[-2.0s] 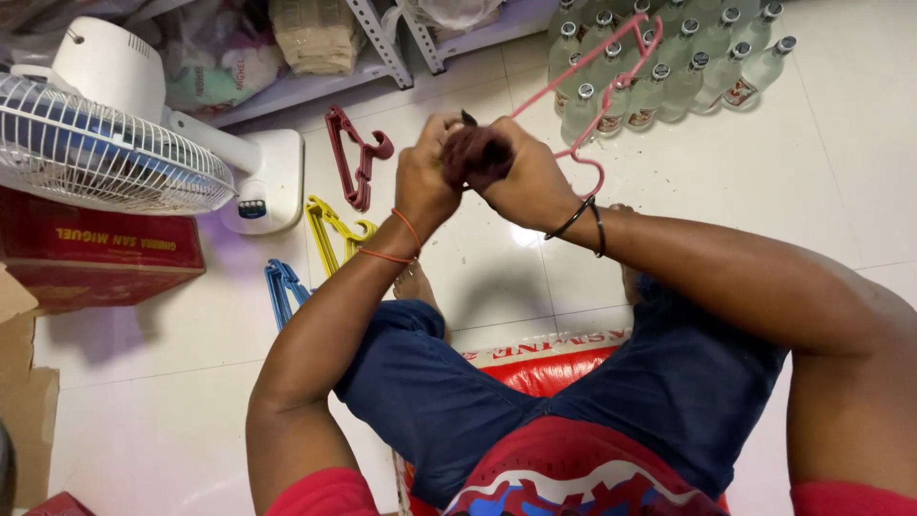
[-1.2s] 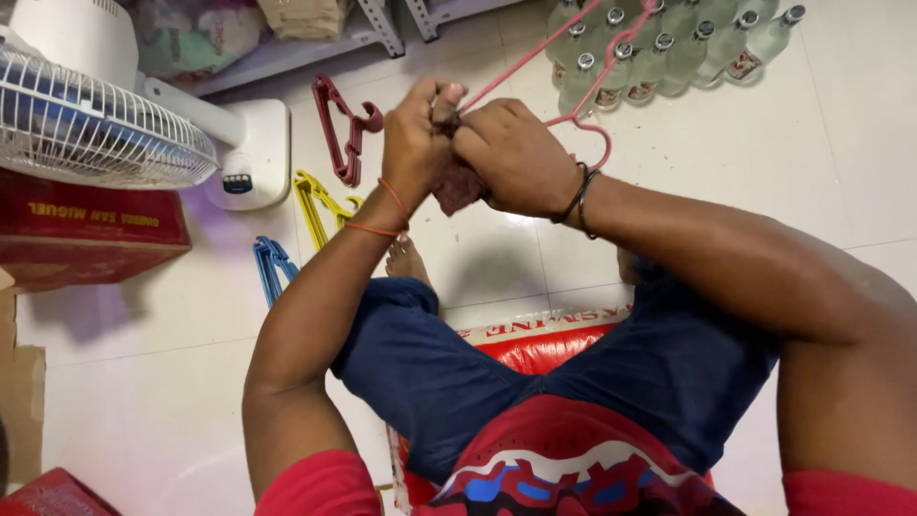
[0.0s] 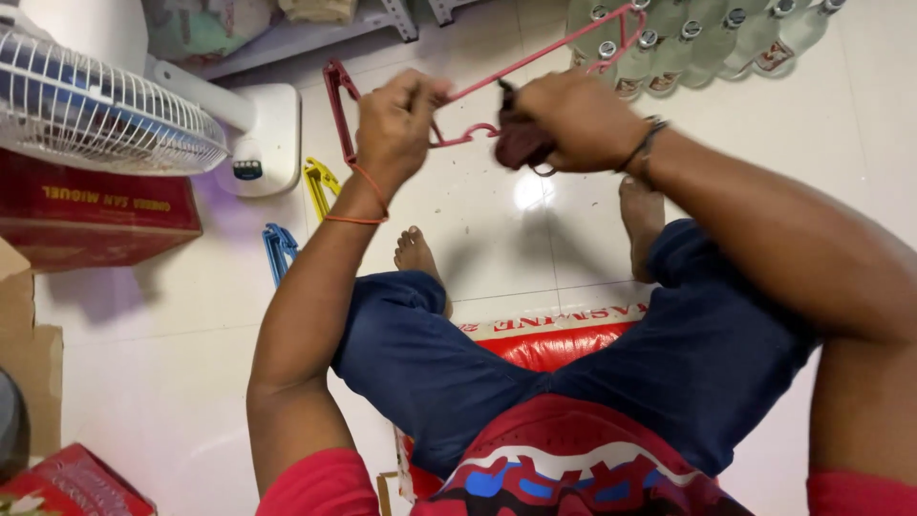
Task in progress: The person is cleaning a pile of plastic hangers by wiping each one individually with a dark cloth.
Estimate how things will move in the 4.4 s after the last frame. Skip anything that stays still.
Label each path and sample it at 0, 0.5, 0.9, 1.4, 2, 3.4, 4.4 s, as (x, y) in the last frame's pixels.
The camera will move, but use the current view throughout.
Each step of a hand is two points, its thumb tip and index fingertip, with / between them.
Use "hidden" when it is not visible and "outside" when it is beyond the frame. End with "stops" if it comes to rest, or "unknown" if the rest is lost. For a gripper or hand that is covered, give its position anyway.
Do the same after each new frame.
pink plastic hanger: (523, 89) (558, 74) (574, 64) (515, 61) (533, 58) (562, 77) (528, 63)
dark maroon cloth: (520, 138) (469, 152) (489, 152) (513, 127) (495, 97) (488, 118) (525, 63)
left hand: (440, 80)/(441, 98) (479, 58)/(470, 100) (482, 84)/(478, 115) (424, 62)/(431, 93) (441, 65)/(451, 102) (455, 63)/(463, 90) (456, 69)/(455, 94)
right hand: (536, 147)/(522, 127) (491, 161)/(472, 122) (501, 158)/(490, 118) (530, 137)/(520, 100) (507, 130)/(521, 77) (490, 146)/(473, 101) (484, 72)/(486, 100)

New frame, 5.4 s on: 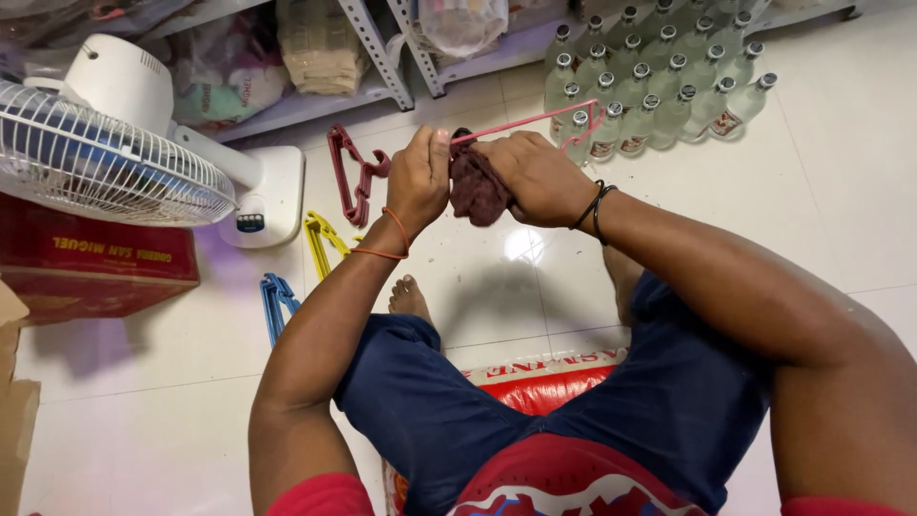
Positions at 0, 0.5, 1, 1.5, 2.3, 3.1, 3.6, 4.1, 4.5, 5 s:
pink plastic hanger: (516, 140) (519, 154) (498, 133) (507, 133) (501, 134) (484, 139) (507, 144) (522, 145) (474, 153) (491, 150)
dark maroon cloth: (477, 183) (479, 193) (512, 158) (483, 168) (482, 170) (507, 173) (477, 179) (473, 172) (506, 176) (488, 178)
left hand: (443, 133)/(439, 159) (456, 142)/(454, 167) (431, 137)/(436, 160) (427, 129)/(431, 155) (431, 125)/(431, 147) (420, 125)/(425, 145) (430, 131)/(432, 151) (442, 136)/(443, 157) (392, 123)/(393, 150) (420, 136)/(426, 161)
right hand: (495, 192)/(474, 154) (460, 218)/(467, 181) (518, 184)/(500, 149) (484, 202)/(465, 168) (493, 194)/(466, 148) (516, 201)/(492, 156) (493, 213)/(465, 155) (458, 198)/(454, 160) (522, 193)/(496, 157) (490, 201)/(480, 159)

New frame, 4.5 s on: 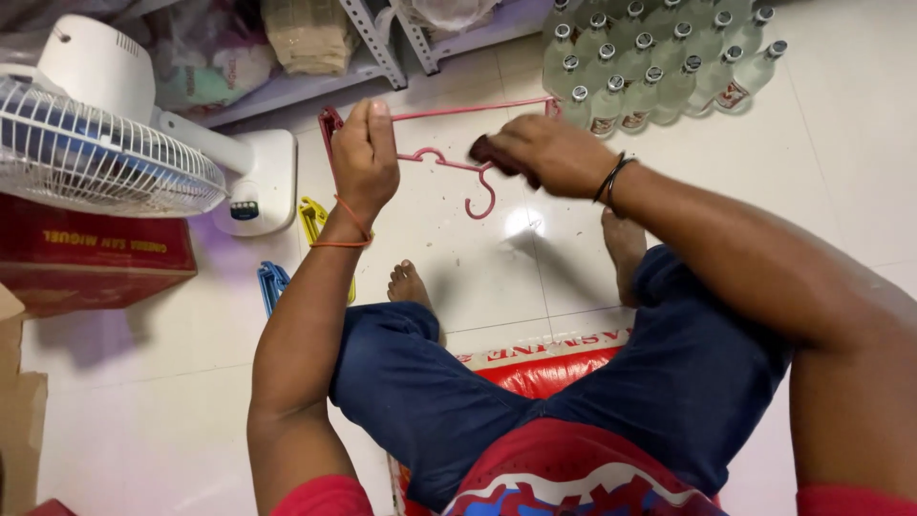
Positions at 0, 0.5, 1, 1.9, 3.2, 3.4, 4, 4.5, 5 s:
pink plastic hanger: (466, 135) (483, 131) (504, 124) (467, 121) (457, 135) (456, 135) (471, 155) (526, 124) (502, 97)
dark maroon cloth: (500, 158) (482, 160) (471, 164) (469, 157) (491, 140) (475, 159) (541, 161) (616, 85) (592, 73)
left hand: (377, 105)/(380, 134) (408, 118)/(416, 145) (441, 116)/(437, 138) (394, 111)/(395, 136) (377, 105)/(381, 139) (372, 110)/(377, 143) (385, 137)/(396, 124) (449, 167)/(462, 173) (451, 149)/(466, 164)
right hand: (517, 174)/(489, 137) (485, 183)/(473, 140) (457, 178)/(447, 136) (494, 185)/(451, 130) (514, 160)/(473, 128) (515, 177)/(465, 155) (553, 170)/(534, 157) (633, 91)/(649, 83) (611, 58)/(567, 53)

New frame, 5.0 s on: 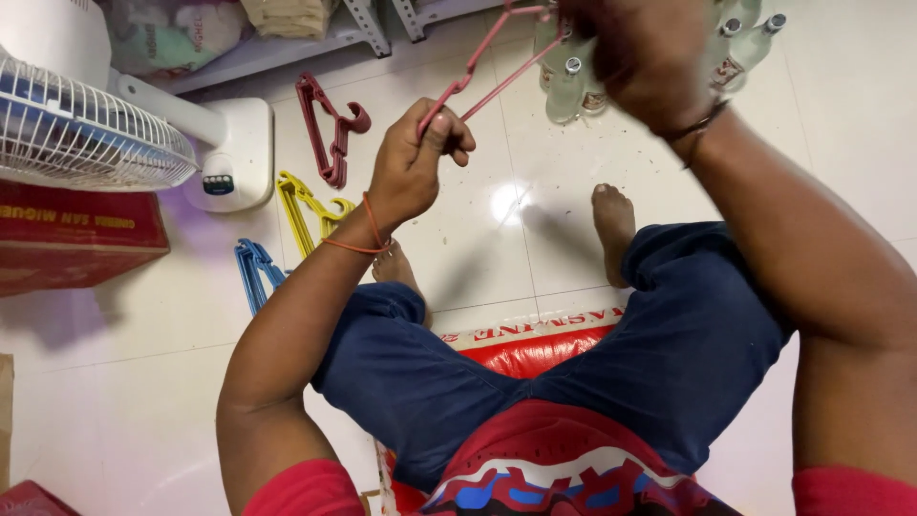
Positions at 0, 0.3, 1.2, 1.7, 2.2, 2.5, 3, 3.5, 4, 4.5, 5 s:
pink plastic hanger: (502, 60) (489, 73) (482, 83) (489, 66) (487, 72) (490, 72) (477, 75) (489, 65) (495, 81) stops
dark maroon cloth: (599, 36) (462, 102) (416, 124) (489, 30) (434, 105) (474, 64) (466, 88) (531, 45) (488, 50) (517, 56) (506, 84)
left hand: (446, 116)/(461, 135) (464, 132)/(467, 148) (449, 144)/(464, 151) (476, 160)/(455, 152) (467, 167)/(474, 167) (457, 172)/(442, 164) (459, 163)/(438, 158) (456, 158)/(437, 155) (460, 173)/(439, 169) stops
right hand: (620, 20)/(574, 13) (489, 126)/(464, 94) (458, 125)/(435, 116) (518, 72)/(482, 46) (479, 138)/(443, 115) (479, 93)/(463, 69) (490, 139)/(456, 76) (555, 87)/(528, 23) (489, 96)/(482, 63) (517, 77)/(493, 28) (521, 111)/(484, 46)

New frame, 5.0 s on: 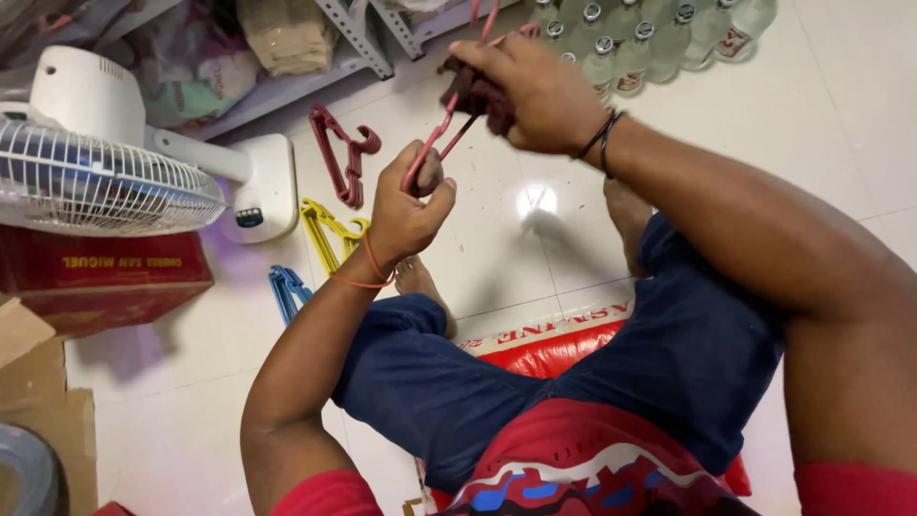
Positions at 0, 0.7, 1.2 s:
dark maroon cloth: (479, 93) (450, 117) (450, 113)
right hand: (499, 116)/(451, 61) (469, 137)/(436, 110) (474, 135)/(450, 100)

